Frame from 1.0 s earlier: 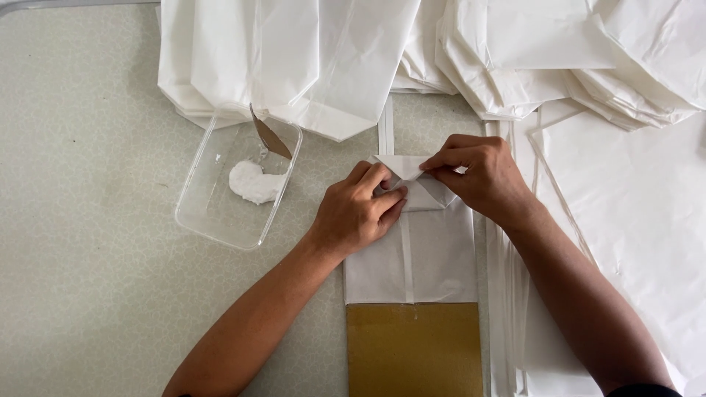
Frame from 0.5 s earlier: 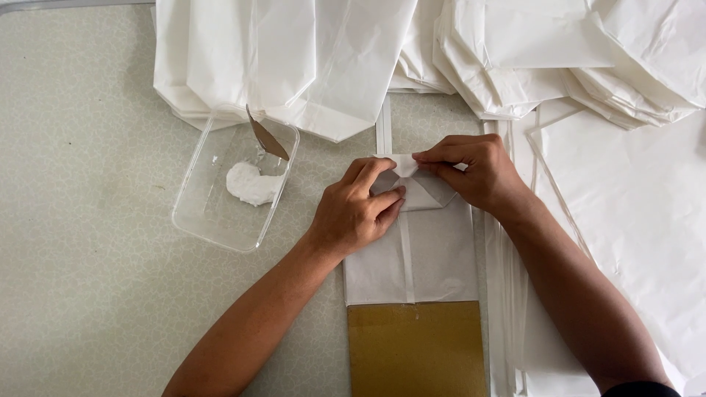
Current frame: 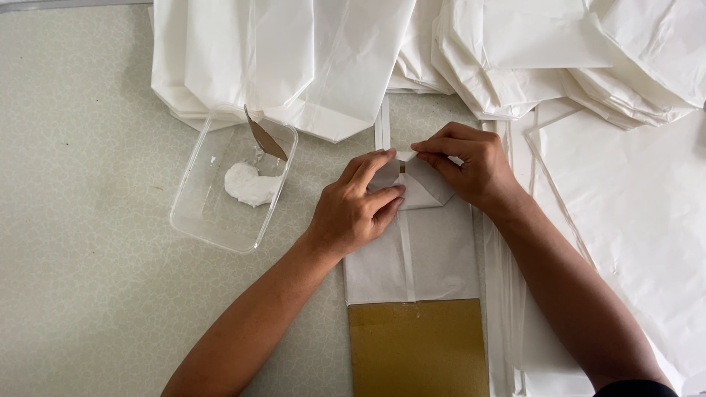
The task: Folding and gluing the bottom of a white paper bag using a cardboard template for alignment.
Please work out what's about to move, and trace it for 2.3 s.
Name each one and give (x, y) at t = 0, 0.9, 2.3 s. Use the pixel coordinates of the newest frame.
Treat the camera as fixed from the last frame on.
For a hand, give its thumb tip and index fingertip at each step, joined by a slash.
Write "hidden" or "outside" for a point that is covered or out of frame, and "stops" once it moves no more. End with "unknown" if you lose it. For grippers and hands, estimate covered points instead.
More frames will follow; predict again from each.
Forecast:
right hand: (421, 150)/(416, 149) (419, 179)/(417, 174) (432, 149)/(440, 165)

